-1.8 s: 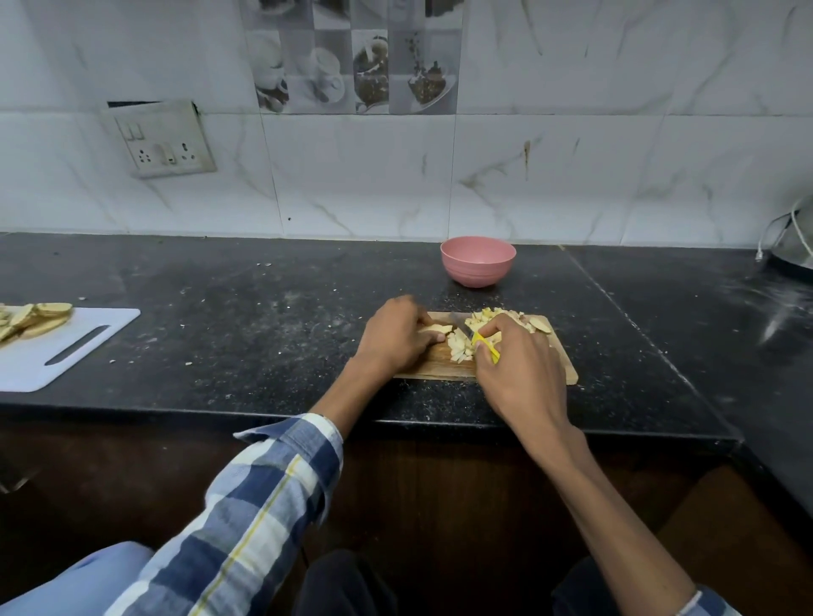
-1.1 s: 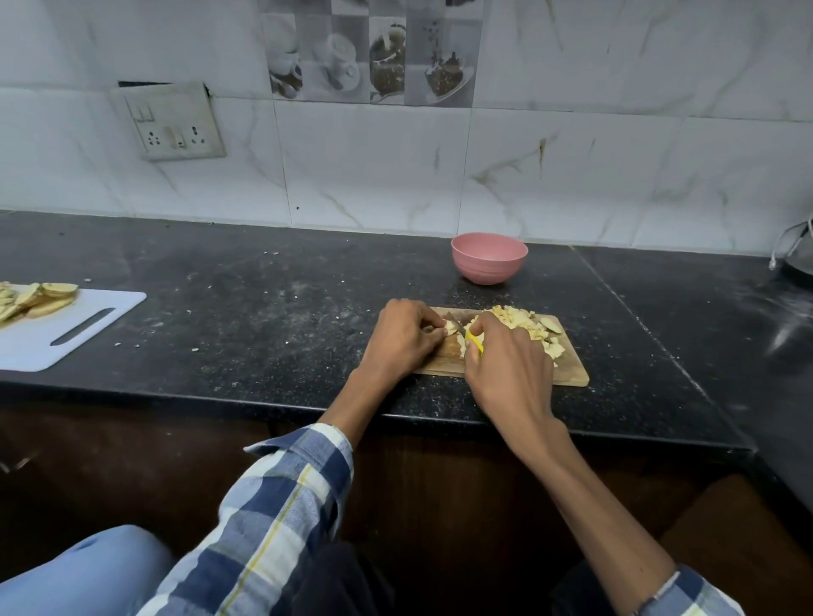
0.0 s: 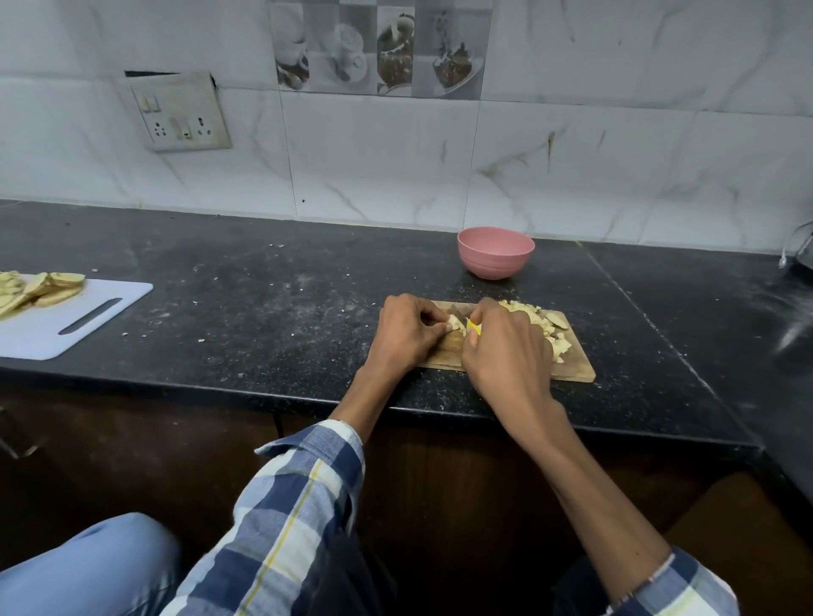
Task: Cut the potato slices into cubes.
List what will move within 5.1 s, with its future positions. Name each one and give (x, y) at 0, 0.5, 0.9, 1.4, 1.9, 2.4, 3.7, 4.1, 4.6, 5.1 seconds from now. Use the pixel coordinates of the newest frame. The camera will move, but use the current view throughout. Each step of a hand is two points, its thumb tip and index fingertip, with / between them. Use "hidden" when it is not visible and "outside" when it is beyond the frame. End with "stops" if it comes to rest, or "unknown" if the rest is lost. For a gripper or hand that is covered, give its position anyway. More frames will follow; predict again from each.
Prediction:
yellow-handled knife: (473, 326) (472, 331) (484, 330) (468, 322) (464, 333) (486, 325) (484, 338) (474, 325) (454, 328) (484, 339)
right hand: (477, 328)/(478, 316) (476, 333)/(481, 317) (490, 329)/(490, 320) (466, 324)/(471, 312) (472, 335)/(476, 317) (489, 326)/(488, 314) (490, 335)/(490, 326) (476, 325)/(477, 315) (460, 331)/(463, 316) (492, 336)/(494, 329)

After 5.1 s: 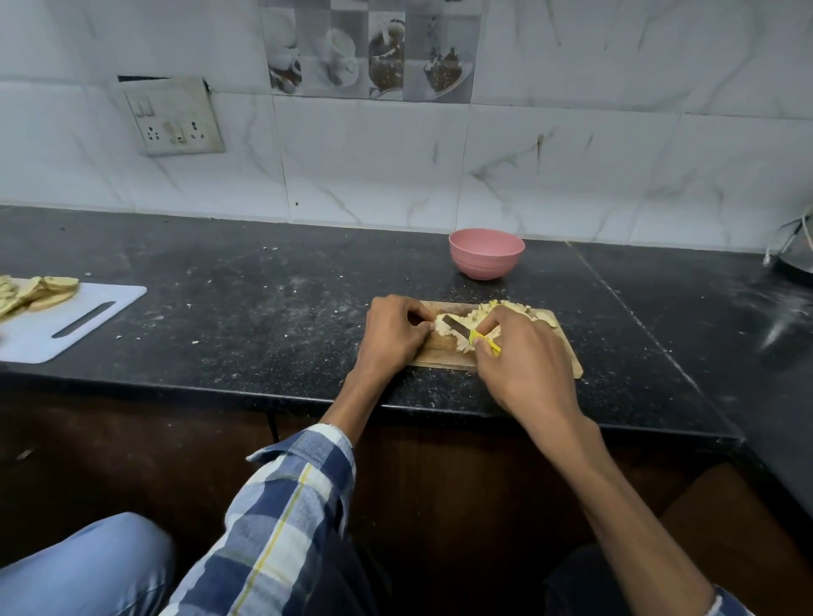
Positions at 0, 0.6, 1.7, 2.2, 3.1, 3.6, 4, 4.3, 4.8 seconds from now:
yellow-handled knife: (474, 337) (568, 297) (571, 301) (497, 279) (472, 323) (455, 327) (454, 341) (462, 331) (448, 326)
potato slice with skin: (546, 316) (546, 316) (550, 313) (474, 299) (432, 328) stops
left hand: (432, 325)/(434, 321) (466, 298)/(459, 294) (462, 285)/(473, 294) (463, 303)/(461, 290) (421, 329)/(427, 312) (427, 332)/(430, 323) (427, 331)/(430, 325) stops
right hand: (481, 334)/(483, 327) (578, 314)/(576, 319) (562, 308)/(563, 326) (486, 291)/(492, 317) (481, 323)/(474, 309) (467, 326)/(465, 317) (469, 344)/(464, 330) (477, 331)/(474, 326) (457, 329)/(458, 316)

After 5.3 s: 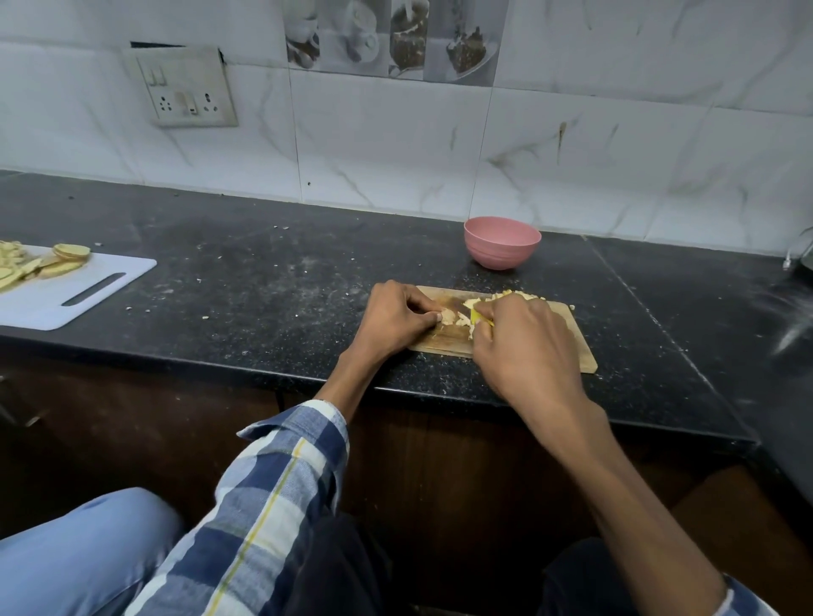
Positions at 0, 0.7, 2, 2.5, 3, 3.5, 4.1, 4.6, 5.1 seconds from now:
yellow-handled knife: (474, 315) (452, 326) (466, 337) (502, 339) (508, 337) (496, 334) (461, 322) (482, 324) (470, 330)
left hand: (437, 318)/(437, 313) (435, 319)/(439, 320) (440, 322)/(453, 310) (443, 324)/(461, 310) (450, 325)/(459, 320) (453, 316)/(442, 314) (435, 316)/(445, 318) (449, 315)/(449, 312) (436, 313)/(443, 314)
right hand: (488, 317)/(487, 313) (461, 329)/(470, 318) (473, 343)/(481, 335) (513, 342)/(511, 317) (520, 343)/(519, 317) (503, 341)/(505, 313) (472, 329)/(478, 321) (493, 323)/(493, 307) (478, 331)/(486, 322)

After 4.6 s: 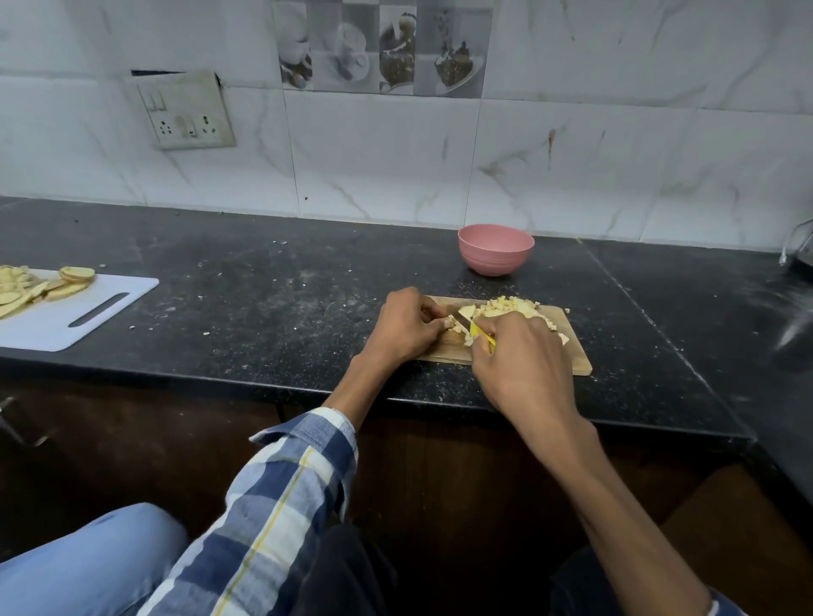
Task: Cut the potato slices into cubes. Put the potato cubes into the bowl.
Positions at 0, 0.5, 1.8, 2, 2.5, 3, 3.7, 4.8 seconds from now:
yellow-handled knife: (475, 330) (463, 337) (453, 326) (449, 329) (497, 330) (635, 345) stops
left hand: (444, 322)/(444, 320) (431, 321)/(439, 322) (426, 323)/(433, 321) (427, 320)/(428, 324) (423, 321)/(441, 320) (476, 284)/(469, 287) (487, 288)/(495, 293) (517, 265)/(522, 295)
right hand: (484, 330)/(484, 314) (470, 338)/(478, 329) (458, 327)/(461, 325) (456, 333)/(460, 333) (505, 333)/(503, 314) (660, 360)/(650, 368) (580, 321)/(567, 300) (527, 292)/(520, 287)

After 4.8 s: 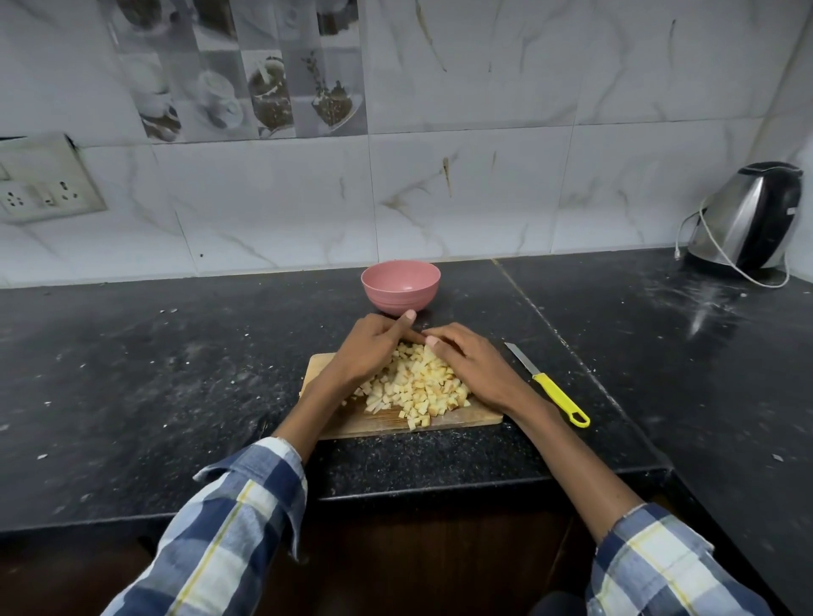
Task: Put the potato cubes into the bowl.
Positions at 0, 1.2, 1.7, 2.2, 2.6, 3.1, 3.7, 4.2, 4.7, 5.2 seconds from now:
handful of potato cubes: (426, 375) (412, 384) (409, 378) (400, 373) (405, 348) (412, 325) (418, 322) (423, 291) (395, 289) (395, 296)
left hand: (413, 310)/(427, 339) (405, 316)/(423, 339) (402, 316)/(416, 328) (401, 315)/(419, 338) (381, 309)/(404, 331) (376, 312)/(396, 322) (393, 305)/(395, 295) (364, 294)/(376, 298) (366, 318)/(384, 325) (373, 320)/(389, 330)
right hand: (427, 339)/(424, 330) (399, 411)/(396, 355) (386, 391)/(380, 350) (383, 379)/(386, 359) (386, 355)/(372, 333) (387, 328)/(392, 346) (397, 316)/(396, 335) (405, 272)/(405, 288) (377, 291)/(389, 288) (374, 253)/(393, 283)

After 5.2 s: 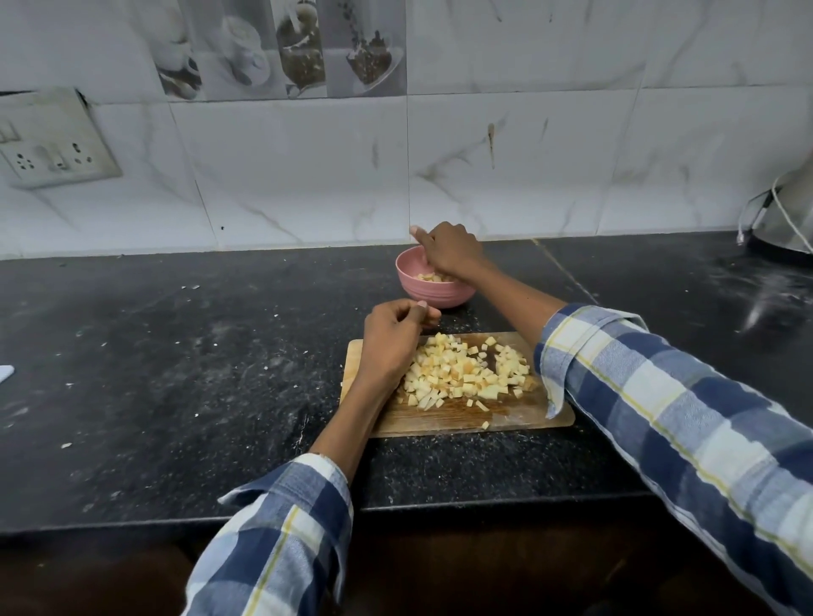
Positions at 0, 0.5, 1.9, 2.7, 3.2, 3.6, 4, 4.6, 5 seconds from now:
handful of potato cubes: (460, 370) (460, 370) (455, 369) (443, 372) (436, 364) (434, 339) (450, 301) (478, 292) (455, 221)
left hand: (418, 304)/(436, 315) (413, 301)/(435, 318) (431, 286)/(457, 310) (421, 297)/(441, 327) (414, 298)/(438, 329) (404, 298)/(430, 330) (395, 295)/(433, 309) (384, 283)/(420, 292) (388, 279)/(409, 284)
right hand: (415, 229)/(433, 263) (418, 240)/(428, 245) (432, 412)/(431, 324) (422, 393)/(410, 335) (414, 374)/(414, 336) (426, 356)/(402, 334) (422, 302)/(421, 313) (456, 268)/(451, 280) (434, 206)/(437, 219)

